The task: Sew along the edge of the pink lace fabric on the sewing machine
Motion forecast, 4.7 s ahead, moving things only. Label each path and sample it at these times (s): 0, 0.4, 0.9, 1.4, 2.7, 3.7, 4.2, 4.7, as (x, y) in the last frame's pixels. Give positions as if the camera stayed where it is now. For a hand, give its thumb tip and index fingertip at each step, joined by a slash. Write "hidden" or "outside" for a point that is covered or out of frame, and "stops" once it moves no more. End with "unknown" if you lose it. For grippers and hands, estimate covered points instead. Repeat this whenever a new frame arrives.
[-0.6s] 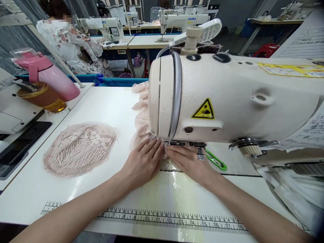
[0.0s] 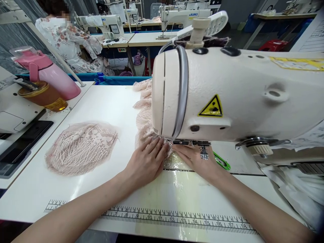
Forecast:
pink lace piece: (149, 140) (149, 141) (148, 139) (146, 137) (147, 135) (146, 131) (145, 128) (145, 128)
pink lace piece: (82, 148) (82, 148) (82, 148) (82, 148) (82, 148) (82, 148) (75, 148) (77, 153)
left hand: (165, 158)/(169, 145) (165, 159)/(170, 149) (160, 155)/(166, 147) (158, 152)/(164, 144) (163, 154)/(166, 144) unknown
right hand: (179, 151)/(173, 144) (180, 155)/(171, 149) (174, 160)/(167, 151) (172, 157)/(167, 147) (172, 156)/(170, 143) (179, 145)/(184, 147) (180, 146)/(180, 149) unknown

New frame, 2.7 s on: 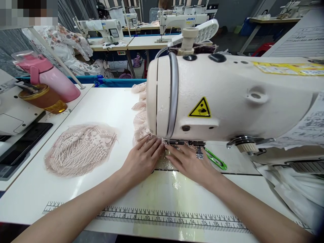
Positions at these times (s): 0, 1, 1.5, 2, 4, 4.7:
pink lace piece: (145, 136) (143, 131) (142, 127) stops
pink lace piece: (81, 149) (81, 149) (75, 149) (76, 153) (155, 157) (155, 158)
right hand: (169, 156)/(167, 144) (177, 145)/(182, 148) (177, 147)/(178, 150) unknown

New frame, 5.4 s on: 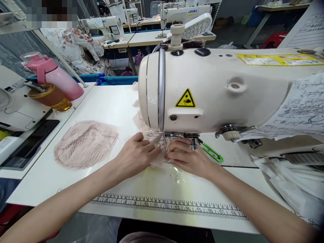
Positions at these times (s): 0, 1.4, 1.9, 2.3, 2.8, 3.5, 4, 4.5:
pink lace piece: (154, 147) (155, 146) (152, 145) (152, 145) (153, 144) (154, 143) (152, 142) (150, 141)
left hand: (150, 149)/(158, 151) (156, 154)/(167, 143) (150, 153)/(164, 141) (152, 153)/(163, 139) (158, 152)/(163, 139) (160, 151)/(165, 139) (153, 151)/(162, 142) (156, 152)/(161, 141)
right hand: (172, 154)/(168, 156) (169, 152)/(162, 155) (167, 152)/(161, 154) (167, 150)/(161, 152) (174, 146)/(167, 147) (179, 147)/(168, 142) (169, 149)/(162, 149) (168, 150)/(163, 150)

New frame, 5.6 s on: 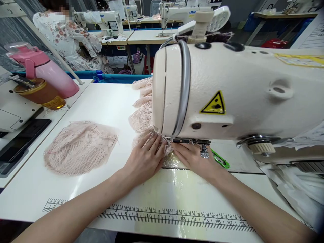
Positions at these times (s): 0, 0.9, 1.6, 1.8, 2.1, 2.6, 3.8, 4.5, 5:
pink lace piece: (152, 143) (150, 142) (156, 149) (156, 149) (155, 148) (155, 149) (156, 150) (154, 148) (151, 144)
left hand: (165, 155)/(166, 143) (160, 150)/(163, 149) (162, 161)/(156, 167) (163, 164)/(155, 170) (163, 169)/(168, 157) (160, 168)/(170, 148) (162, 163)/(170, 146) (162, 163)/(171, 145) (159, 153)/(165, 149)
right hand: (182, 150)/(172, 148) (175, 152)/(169, 151) (167, 170)/(168, 170) (168, 172)/(167, 173) (171, 170)/(167, 172) (169, 167)/(165, 170) (174, 161)/(169, 164) (177, 155)/(173, 156) (173, 157)/(164, 158)

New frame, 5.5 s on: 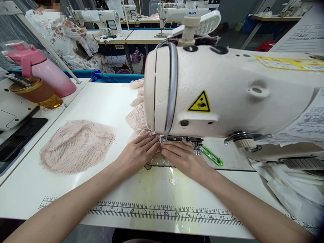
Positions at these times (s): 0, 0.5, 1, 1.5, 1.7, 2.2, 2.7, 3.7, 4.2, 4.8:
pink lace piece: (147, 140) (145, 138) (144, 138) (144, 137) (143, 138) (143, 137) (142, 137) hidden (147, 127) (147, 127)
pink lace piece: (77, 146) (77, 146) (77, 146) (77, 146) (77, 146) (77, 146) (77, 146) (77, 146) (78, 144) (91, 133)
left hand: (154, 150)/(161, 143) (155, 150)/(162, 142) (155, 150)/(163, 142) (159, 153)/(164, 142) (161, 153)/(165, 142) (160, 152)/(164, 142) (159, 151)/(162, 139) unknown
right hand: (171, 152)/(163, 153) (173, 148)/(164, 146) (170, 148)/(163, 145) (171, 153)/(166, 144) (169, 152)/(165, 146) (168, 154)/(165, 143) (166, 153)/(165, 140) (174, 142)/(177, 141) (176, 143)/(173, 142) (174, 142)/(173, 138)

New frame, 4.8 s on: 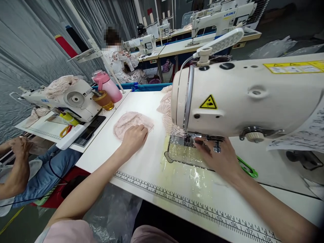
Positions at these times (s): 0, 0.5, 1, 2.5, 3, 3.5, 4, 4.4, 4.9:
pink lace piece: (133, 126) (126, 124) (144, 144) (176, 160) (176, 161) (178, 155) (176, 152) (177, 145) (176, 144)
left hand: (147, 132)/(146, 136) (117, 113)/(119, 116) (147, 130)/(146, 130) (183, 156)/(190, 142) (182, 156)/(190, 142) (185, 161)/(190, 157) (165, 176)/(172, 174) (182, 163)/(181, 162) (181, 157)/(182, 160)
right hand: (196, 143)/(196, 140) (197, 143)/(196, 139) (198, 142)/(196, 141) (199, 152)/(189, 141) (193, 148)/(188, 140) (201, 154)/(193, 156) (194, 165)/(191, 163) (195, 164)/(192, 162) (193, 160)/(188, 161)

